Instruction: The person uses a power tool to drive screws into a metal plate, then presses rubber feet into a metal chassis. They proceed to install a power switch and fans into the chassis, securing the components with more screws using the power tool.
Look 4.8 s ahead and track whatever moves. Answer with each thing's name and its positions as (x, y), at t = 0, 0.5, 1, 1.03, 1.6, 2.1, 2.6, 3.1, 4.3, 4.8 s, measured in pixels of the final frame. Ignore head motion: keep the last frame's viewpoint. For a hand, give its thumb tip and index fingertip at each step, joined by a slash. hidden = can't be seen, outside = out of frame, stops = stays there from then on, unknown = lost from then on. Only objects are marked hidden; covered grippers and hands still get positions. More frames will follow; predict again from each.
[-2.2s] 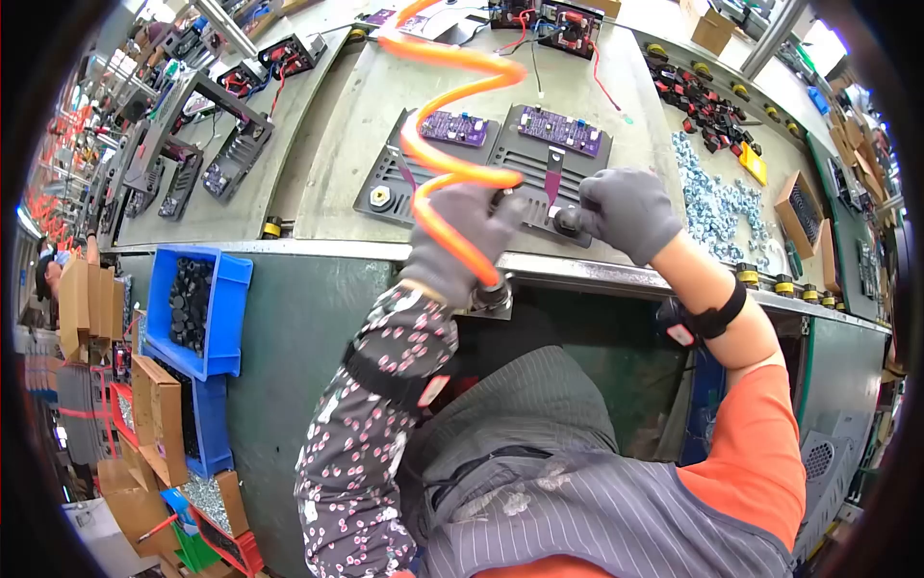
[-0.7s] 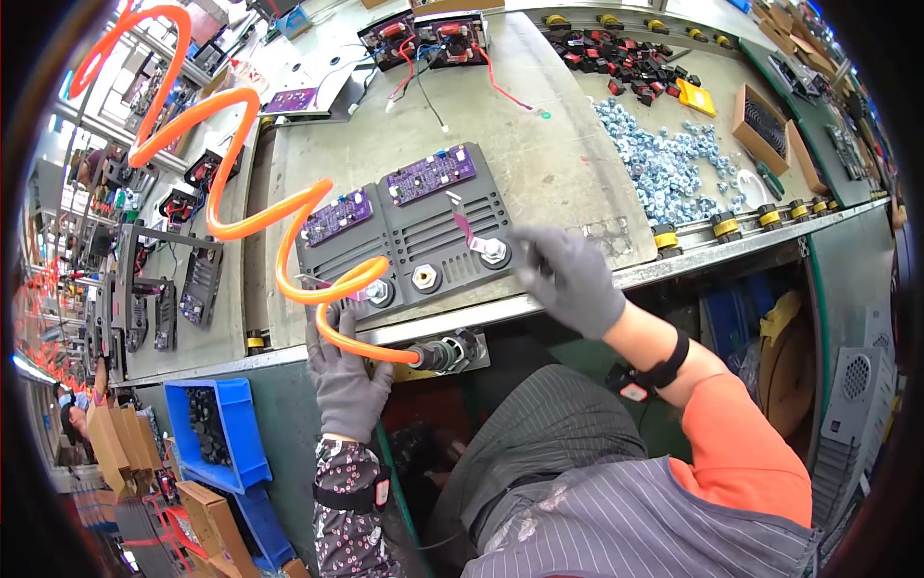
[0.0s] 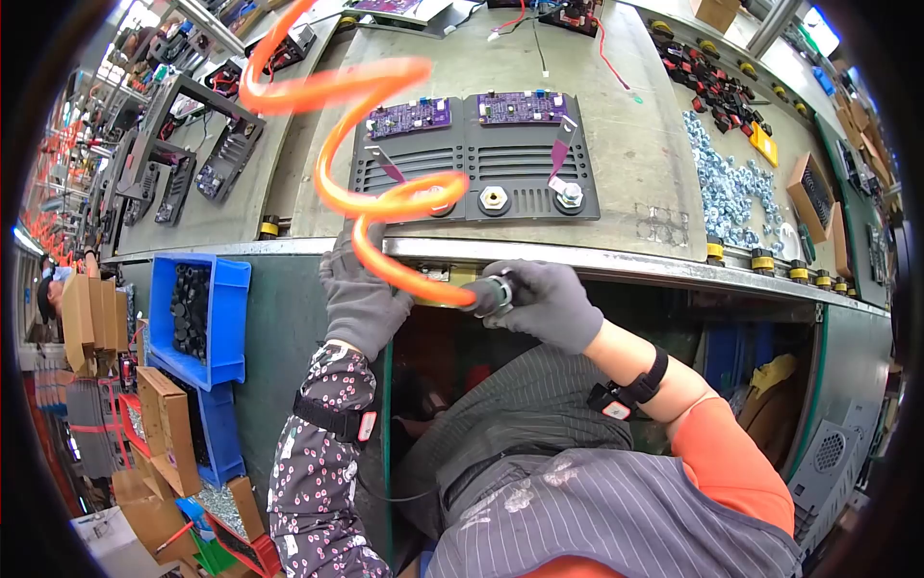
pneumatic screwdriver with orange coiled hose: (494, 293) (694, 158) (652, 89) (649, 88) (650, 90) (621, 94) (611, 89) (605, 79) (452, 304) (470, 272)
left hand: (410, 285)/(374, 220) (404, 288)/(374, 218) (400, 289)/(375, 218) (400, 288)/(375, 217) (401, 287)/(374, 220) (398, 288)/(372, 218) (399, 287)/(373, 218) (400, 286)/(369, 217) (414, 288)/(377, 222) (383, 420)/(347, 358)
right hand: (490, 325)/(487, 279) (714, 135)/(670, 71) (646, 52)/(661, 11) (645, 51)/(659, 11) (642, 59)/(654, 25) (617, 96)/(588, 36) (595, 64)/(586, 22) (583, 59)/(574, 24) (467, 318)/(448, 274) (688, 229)/(711, 210)

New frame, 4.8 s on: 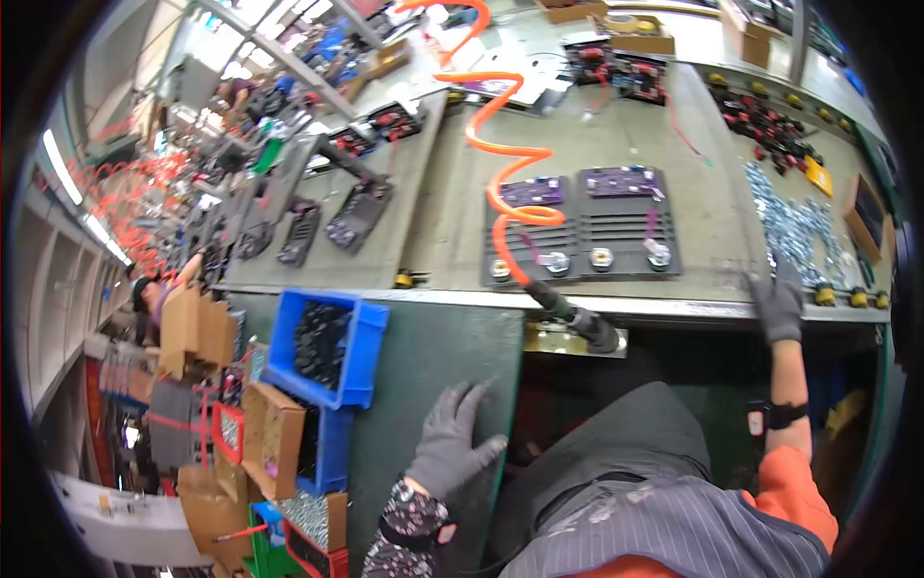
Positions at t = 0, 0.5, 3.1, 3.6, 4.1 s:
left hand: (504, 441)/(480, 388) (501, 481)/(468, 445) unknown
right hand: (757, 275)/(774, 254) (736, 275)/(749, 257) unknown

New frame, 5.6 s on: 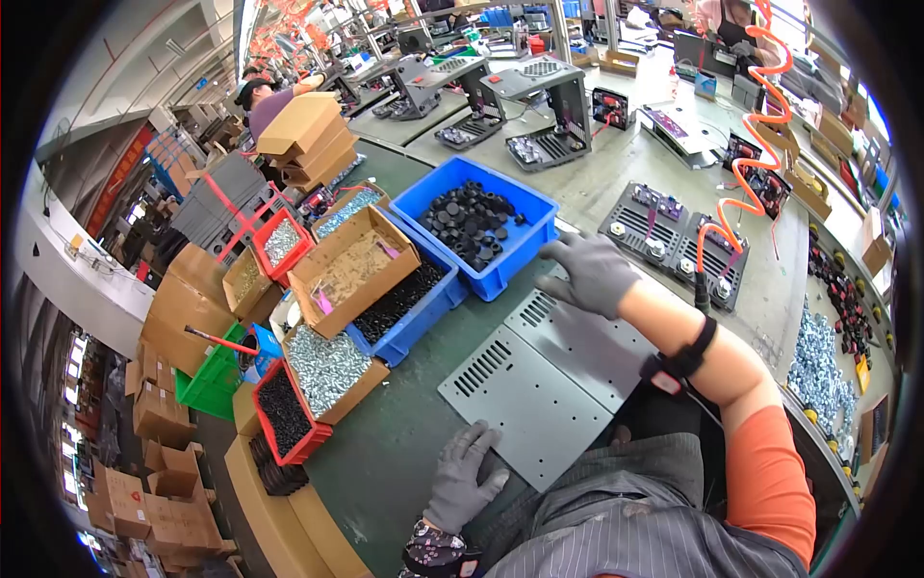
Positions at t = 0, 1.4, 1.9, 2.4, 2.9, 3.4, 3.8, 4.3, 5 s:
pneumatic screwdriver with orange coiled hose: (703, 296) (703, 296) (703, 296) (703, 296) (703, 296) (703, 296) (703, 296) (707, 327) (702, 342)
handful of black rubber feet: hidden hidden (482, 223) (517, 356) (548, 367) (547, 371) (534, 374) stops
left hand: (505, 471)/(493, 434) (500, 473)/(498, 443) (498, 468)/(496, 441) (498, 459)/(483, 418) (538, 397)/(533, 345) (528, 405)/(521, 369) (358, 405)/(343, 383) (340, 364)/(319, 349) (335, 359)/(320, 353)
right hand: (543, 283)/(551, 253) (490, 263)/(487, 255) (479, 230)/(476, 226) (533, 374)/(524, 370) (576, 387)/(563, 332) (589, 380)/(579, 329) (682, 346)/(678, 337) (706, 350)/(714, 319) (699, 360)/(706, 333)

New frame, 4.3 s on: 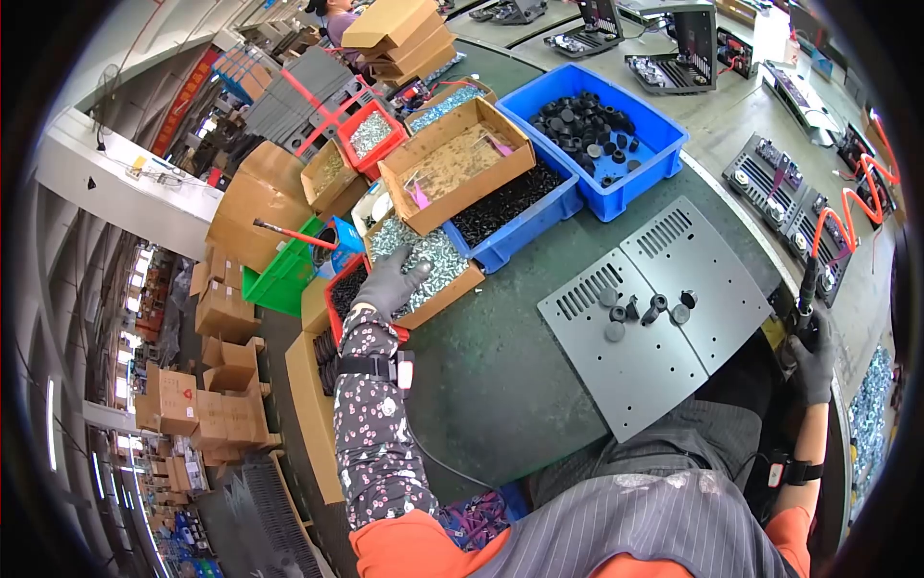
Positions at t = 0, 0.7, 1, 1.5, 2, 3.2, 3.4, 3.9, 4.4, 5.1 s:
pneumatic screwdriver with orange coiled hose: (804, 315) (796, 328) (795, 329) (793, 330) (843, 334) (760, 364) (758, 372) (777, 272) (713, 176) (620, 169)
handful of silver screws: hidden (408, 257) (394, 262) (374, 262) (375, 274) (606, 404) (608, 406) (580, 318) (590, 279) (587, 272)
left hand: (429, 265)/(406, 247) (424, 259)/(407, 251) (388, 243)/(398, 246) (371, 248)/(379, 244) (374, 256)/(382, 251) (605, 374)/(629, 370) (607, 373)/(635, 373) (603, 309)/(603, 307) (603, 290)/(597, 272) (608, 274)/(601, 261)
right hand: (797, 339)/(812, 309) (788, 347)/(802, 321) (786, 344)/(801, 319) (783, 338)/(796, 321) (824, 323)/(844, 292) (754, 380)/(806, 241) (748, 397)/(808, 258) (780, 253)/(796, 177) (681, 178)/(703, 117) (589, 187)/(592, 136)

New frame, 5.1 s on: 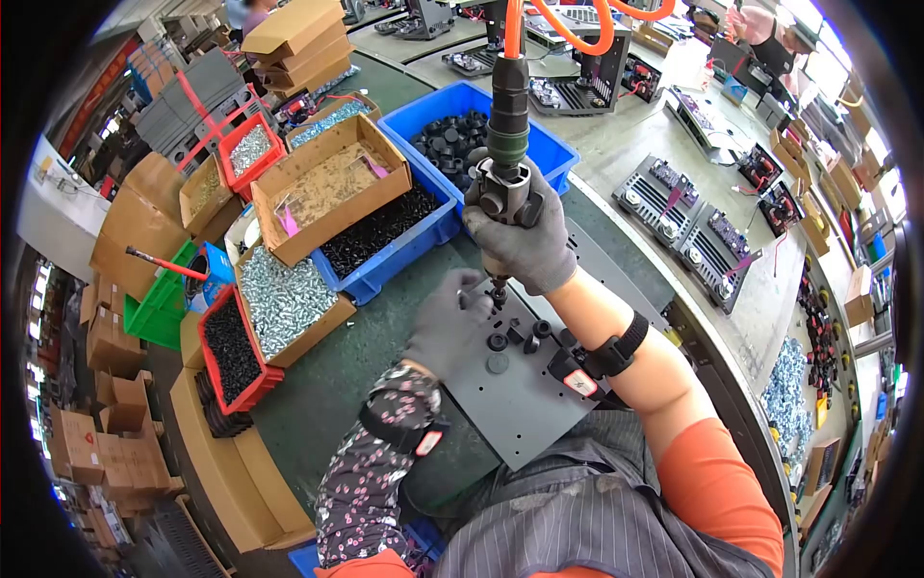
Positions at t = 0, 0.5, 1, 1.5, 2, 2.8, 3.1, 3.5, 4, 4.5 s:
pneumatic screwdriver with orange coiled hose: (504, 195) (536, 203) (658, 356) (692, 379) (707, 348) (538, 249) (422, 242) (392, 250) (558, 312) (703, 364)
handful of silver screws: (465, 301) (446, 366) (474, 425) (492, 426) (499, 423) hidden hidden hidden (404, 394) (483, 417)
left hand: (487, 301)/(480, 288) (442, 333)/(462, 329) (479, 383)/(503, 378) (492, 391)/(519, 380) (500, 380)/(521, 377) (420, 353)/(412, 334) (432, 353)/(421, 333) (433, 351)/(422, 339) (404, 366)/(423, 358) (485, 381)/(504, 372)
right hand: (467, 214)/(475, 158) (492, 225)/(505, 154) (642, 371)/(683, 248) (680, 407)/(726, 277) (711, 362)/(746, 264) (489, 265)/(512, 180) (387, 274)/(391, 206) (363, 284)/(361, 229) (499, 345)/(508, 218) (677, 385)/(721, 265)

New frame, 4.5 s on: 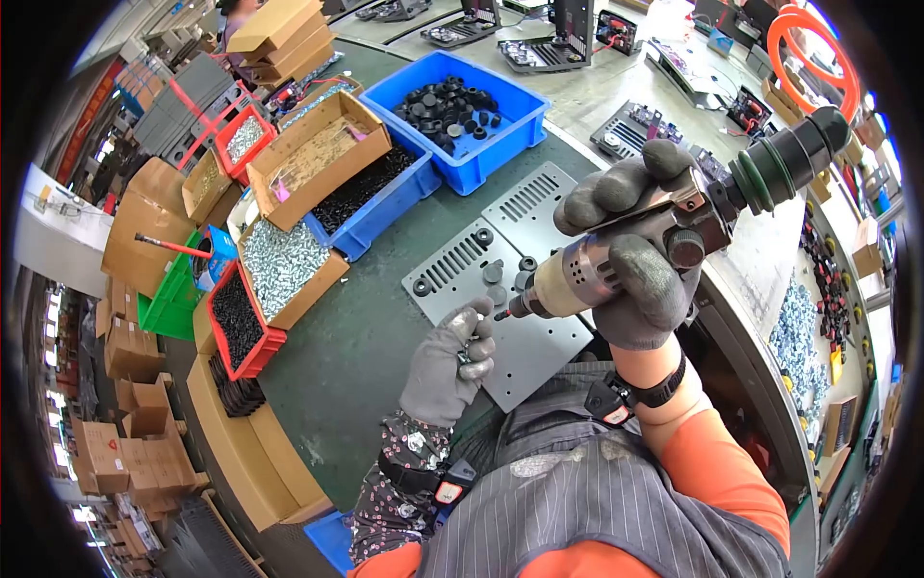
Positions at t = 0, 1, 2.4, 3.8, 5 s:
pneumatic screwdriver with orange coiled hose: (650, 238) (699, 206) (497, 102) (756, 237) (682, 111)
handful of silver screws: (465, 351) hidden (430, 286) (548, 331) hidden
left hand: (463, 313)/(483, 305) (533, 265)/(521, 262) (433, 251)/(450, 245) (545, 280)/(535, 340) (548, 206)/(537, 191)
right hand: (622, 260)/(648, 137) (714, 192)/(713, 143) (471, 121)/(472, 83) (777, 273)/(785, 164) (659, 108)/(666, 76)

